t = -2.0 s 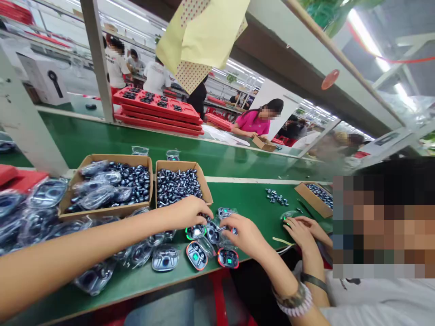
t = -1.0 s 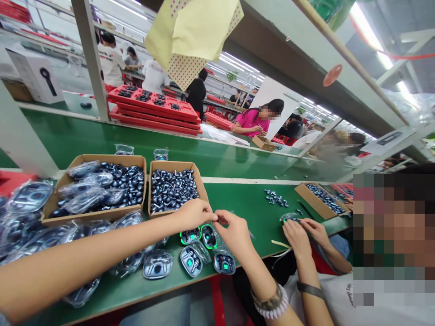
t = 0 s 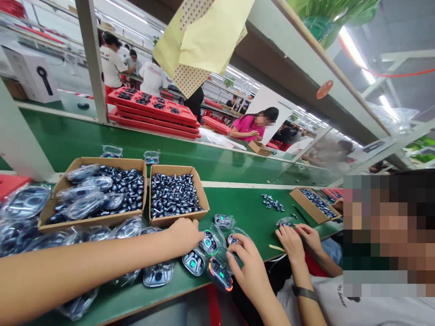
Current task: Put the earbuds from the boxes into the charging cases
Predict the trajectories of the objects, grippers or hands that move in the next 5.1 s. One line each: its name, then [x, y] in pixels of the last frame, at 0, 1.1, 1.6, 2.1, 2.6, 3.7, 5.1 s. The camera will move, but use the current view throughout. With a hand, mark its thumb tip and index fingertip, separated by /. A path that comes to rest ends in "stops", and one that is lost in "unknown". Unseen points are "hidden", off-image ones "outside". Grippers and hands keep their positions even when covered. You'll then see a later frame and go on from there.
open charging case with lights: [220, 273] [236, 242] stops
open charging case with lights: [209, 242] [222, 220] stops
open charging case with lights: [235, 241] [240, 208] stops
blue charging case with clear lid: [158, 273] [158, 273] [159, 269] [190, 249] stops
blue charging case with clear lid: hidden hidden hidden hidden [142, 268] [214, 254] [215, 246]
left hand: [198, 242]/[197, 238] [225, 190]/[223, 186] [185, 170]/[193, 154] [137, 251]/[160, 240] [122, 283]/[145, 244] [157, 257]/[170, 236] unknown
right hand: [230, 252]/[227, 251] [246, 202]/[246, 203] [167, 279]/[163, 255] [199, 240]/[199, 237] [139, 282]/[152, 252] [218, 244]/[214, 241] unknown

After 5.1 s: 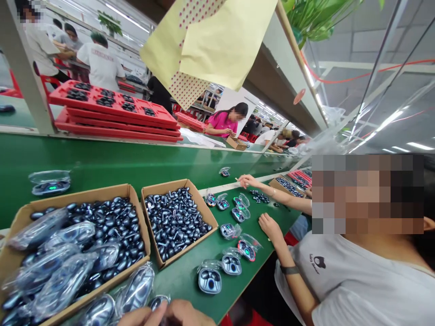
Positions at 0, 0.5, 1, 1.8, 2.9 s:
blue charging case with clear lid: hidden hidden outside [182, 285] [186, 281]

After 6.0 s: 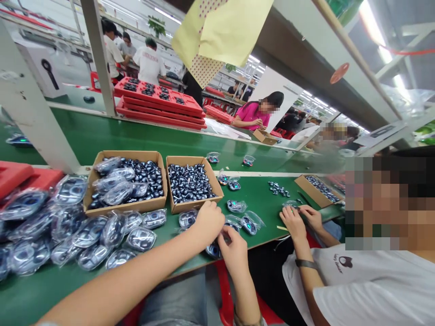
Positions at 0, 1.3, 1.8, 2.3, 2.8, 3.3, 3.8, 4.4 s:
blue charging case with clear lid: [214, 249] [212, 243] [212, 243] [212, 243] [212, 243] [220, 236] [227, 230] hidden
blue charging case with clear lid: hidden [167, 244] [157, 276] [159, 281] [166, 280] [214, 242] [208, 248] [208, 248]
left hand: [218, 219]/[218, 220] [145, 258]/[153, 228] [133, 294]/[152, 262] [142, 289]/[155, 264] [148, 283]/[164, 269] [160, 224]/[167, 214] [185, 217]/[187, 214] [193, 213]/[196, 214]
right hand: [221, 234]/[217, 232] [152, 269]/[164, 237] [161, 293]/[148, 259] [164, 298]/[150, 257] [180, 266]/[169, 233] [219, 241]/[218, 230] [217, 227]/[216, 222] [218, 218]/[220, 211]

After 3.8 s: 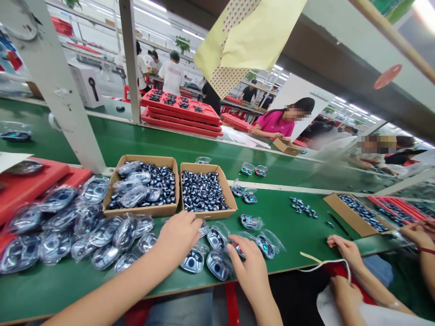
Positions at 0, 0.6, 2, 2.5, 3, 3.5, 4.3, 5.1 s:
blue charging case with clear lid: [239, 250] hidden [220, 240] stops
dark blue earbud: hidden hidden hidden [172, 179] [168, 254] [185, 266] stops
dark blue earbud: hidden hidden hidden [208, 195] [218, 263] [195, 268] stops
left hand: [195, 229]/[196, 225] [203, 225]/[207, 226] [172, 186]/[172, 182] [168, 180]/[177, 175] [166, 260]/[169, 256] [178, 269]/[183, 270] [164, 187]/[170, 182] [167, 163]/[166, 167]
right hand: [228, 245]/[227, 238] [230, 234]/[232, 227] [188, 193]/[190, 191] [210, 192]/[208, 192] [216, 266]/[211, 260] [199, 271]/[194, 271] [201, 261]/[194, 261] [193, 183]/[195, 183]

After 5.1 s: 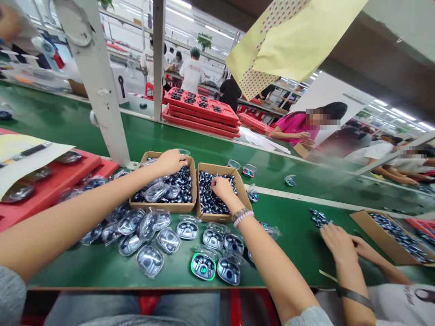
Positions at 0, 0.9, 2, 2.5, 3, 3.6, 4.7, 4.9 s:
dark blue earbud: [185, 159] hidden [183, 229] stops
dark blue earbud: [213, 182] [202, 239] [193, 230] stops
dark blue earbud: hidden hidden [183, 174] [198, 195] [213, 236] [208, 237] stops
dark blue earbud: hidden hidden [215, 179] [229, 212] [219, 239] stops
dark blue earbud: hidden hidden hidden hidden hidden hidden [216, 223] [235, 241]
dark blue earbud: hidden hidden hidden hidden hidden hidden [250, 242] [255, 258]
left hand: [187, 163]/[186, 166] [179, 230]/[179, 235] [183, 174]/[185, 174] [202, 196]/[204, 195] [217, 237]/[212, 230] [190, 175]/[187, 173] [221, 233]/[224, 228] [232, 242]/[234, 238]
right hand: [210, 184]/[212, 184] [196, 236]/[197, 239] [212, 180]/[214, 181] [230, 210]/[225, 210] [224, 241]/[220, 236] [224, 188]/[223, 182] [250, 246]/[244, 242] [251, 248]/[247, 247]

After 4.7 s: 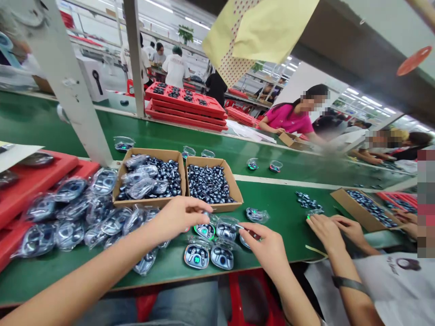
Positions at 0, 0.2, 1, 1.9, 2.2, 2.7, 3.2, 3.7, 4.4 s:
dark blue earbud: [206, 213] [227, 229] [221, 230] stops
dark blue earbud: [240, 227] [246, 242] [231, 234] stops
dark blue earbud: hidden hidden hidden [183, 177] [217, 223] [234, 233] [247, 240] stops
dark blue earbud: hidden hidden [223, 173] [217, 177] [253, 223] [266, 250] [257, 243] stops
left hand: [209, 220]/[213, 215] [223, 229]/[224, 226] [175, 172]/[174, 170] [183, 181]/[191, 172] [219, 231]/[223, 222] [253, 235]/[252, 238] [194, 171]/[191, 168] [177, 179]/[178, 171] [165, 159]/[168, 162]
right hand: [240, 230]/[235, 227] [242, 233]/[238, 233] [221, 181]/[221, 178] [217, 176]/[213, 178] [253, 221]/[245, 217] [268, 254]/[262, 245] [259, 250]/[255, 243] [266, 237]/[265, 236] [204, 165]/[205, 165]

